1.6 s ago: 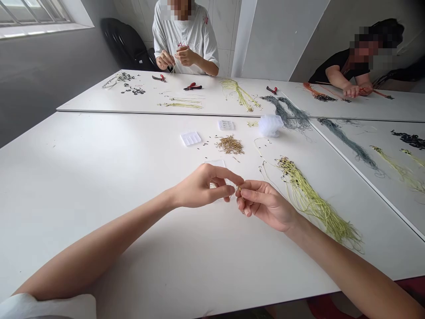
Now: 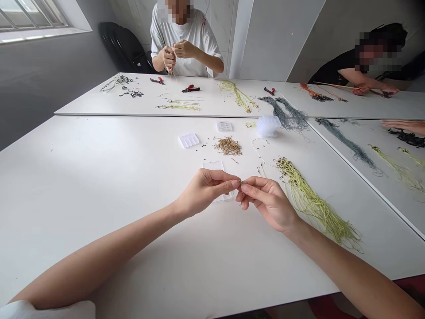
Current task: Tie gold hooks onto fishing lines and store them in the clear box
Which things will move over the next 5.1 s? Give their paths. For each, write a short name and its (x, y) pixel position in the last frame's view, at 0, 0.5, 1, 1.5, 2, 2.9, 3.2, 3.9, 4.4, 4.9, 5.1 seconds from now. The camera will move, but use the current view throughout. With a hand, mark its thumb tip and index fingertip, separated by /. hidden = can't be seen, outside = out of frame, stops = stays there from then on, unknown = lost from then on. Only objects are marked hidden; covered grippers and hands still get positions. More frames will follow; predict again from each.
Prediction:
gold hook rig with yellow-green line: (240, 185) (239, 186) (239, 188) (239, 188) (241, 187) (242, 188) (241, 188) (242, 191) (241, 195) (242, 187) (242, 186)
left hand: (240, 184)/(245, 190) (237, 185)/(239, 192) (239, 190)/(241, 193) (237, 189)/(243, 186) (238, 186)/(242, 191) (242, 188)/(245, 195) (241, 185)/(244, 194) (243, 185)/(246, 202) (245, 188)/(248, 205) (242, 185)/(250, 194) (240, 182)/(246, 185)
right hand: (244, 186)/(240, 191) (244, 188)/(240, 193) (244, 189)/(240, 195) (244, 191)/(242, 196) (244, 187)/(243, 193) (242, 190)/(238, 195) (241, 193)/(238, 195) (241, 194)/(237, 195) (242, 196)/(237, 196) (244, 191)/(243, 196) (244, 190)/(242, 196)

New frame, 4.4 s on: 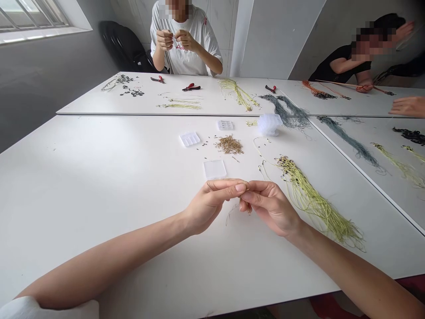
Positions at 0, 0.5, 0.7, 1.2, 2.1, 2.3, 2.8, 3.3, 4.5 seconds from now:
gold hook rig with yellow-green line: (242, 193) (243, 185) (243, 185) (240, 185) (241, 190) (241, 191) (246, 183) stops
left hand: (246, 186)/(249, 203) (243, 184)/(251, 193) (241, 180)/(247, 183) (243, 184)/(252, 190) (242, 186)/(247, 198) (243, 186)/(249, 195) (244, 190)/(256, 194) (243, 190)/(246, 203) (243, 188)/(245, 200)
right hand: (243, 195)/(238, 194) (245, 189)/(244, 194) (245, 189)/(243, 194) (244, 188)/(242, 194) (241, 193)/(238, 195) (242, 192)/(240, 195) (248, 184)/(249, 188) (246, 184)/(245, 189) (245, 186)/(241, 187)

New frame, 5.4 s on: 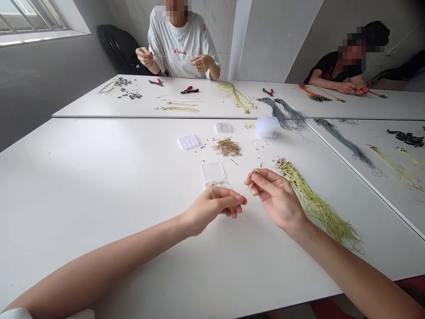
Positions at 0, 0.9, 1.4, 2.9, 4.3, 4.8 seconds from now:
gold hook rig with yellow-green line: (253, 177) (240, 194) (242, 190) (240, 194) stops
left hand: (244, 197)/(244, 208) (236, 189)/(241, 194) (235, 189)/(240, 191) (234, 192)/(237, 199) (238, 187)/(239, 195) (238, 185)/(237, 192)
right hand: (254, 177)/(253, 178) (241, 200)/(239, 203) (243, 193)/(242, 199) (240, 198)/(242, 205) stops

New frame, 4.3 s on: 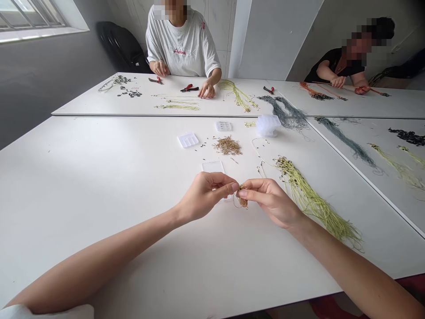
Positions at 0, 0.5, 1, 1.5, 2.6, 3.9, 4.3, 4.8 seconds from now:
left hand: (238, 186)/(238, 194) (237, 184)/(237, 191) (241, 186)/(244, 196) (243, 192)/(243, 195) (242, 193)/(243, 202) (233, 189)/(240, 190) (239, 188)/(242, 192) (240, 189)/(246, 193)
right hand: (240, 193)/(242, 201) (241, 195)/(242, 202) (241, 193)/(240, 199) (245, 184)/(245, 191) (243, 186)/(243, 194) (240, 193)/(245, 202) stops

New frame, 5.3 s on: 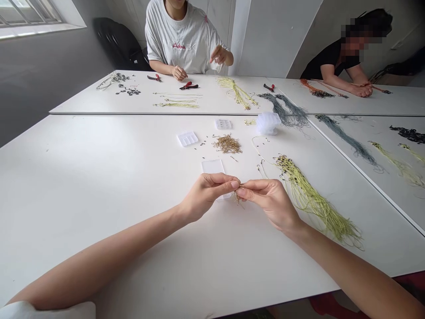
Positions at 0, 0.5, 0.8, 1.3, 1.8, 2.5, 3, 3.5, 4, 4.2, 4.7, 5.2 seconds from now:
gold hook rig with yellow-green line: (238, 190) (238, 190) (238, 190) (241, 188) (245, 186) (242, 184) (239, 186) (242, 186) (246, 183) (249, 181) stops
left hand: (240, 184)/(244, 192) (239, 184)/(244, 193) (238, 184)/(244, 197) (235, 184)/(245, 188) (244, 190)/(243, 206) (244, 192)/(238, 209) (239, 190)/(237, 205) (241, 193)/(238, 210) (244, 195)/(241, 209) (243, 194)/(240, 208) (241, 195)/(239, 209) (239, 194)/(235, 209)
right hand: (238, 192)/(236, 193) (238, 192)/(234, 190) (237, 191)/(234, 190) (242, 185)/(240, 191) (244, 184)/(247, 194) (243, 184)/(243, 191) (243, 184)/(241, 191) (243, 188)/(245, 197) (248, 180)/(247, 183) (252, 177)/(251, 179) stops

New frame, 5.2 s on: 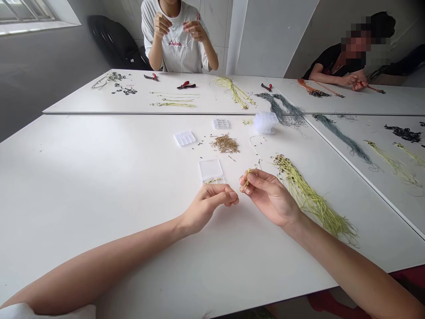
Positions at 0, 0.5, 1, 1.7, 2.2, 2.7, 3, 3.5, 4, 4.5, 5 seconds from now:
gold hook rig with yellow-green line: (247, 179) (243, 183) (236, 189) (243, 192) (240, 197) (239, 185) (238, 185) (238, 184) (232, 183) (236, 185) (240, 188)
left hand: (235, 193)/(232, 208) (233, 183)/(234, 192) (234, 187)/(236, 194) (236, 188)/(235, 187) (231, 190)/(237, 183) (238, 188)/(246, 200) (239, 190)/(243, 200) (240, 192)/(242, 204) (235, 188)/(239, 202) (236, 190)/(238, 204) (236, 190)/(242, 194)
right hand: (249, 176)/(249, 180) (244, 181)/(243, 185) (236, 190)/(234, 192) (240, 192)/(247, 199) (237, 196)/(240, 202) (239, 184)/(237, 188) (240, 185)/(237, 189) (239, 186)/(237, 190) (238, 186)/(232, 192) (237, 188)/(238, 191) (244, 187)/(243, 192)

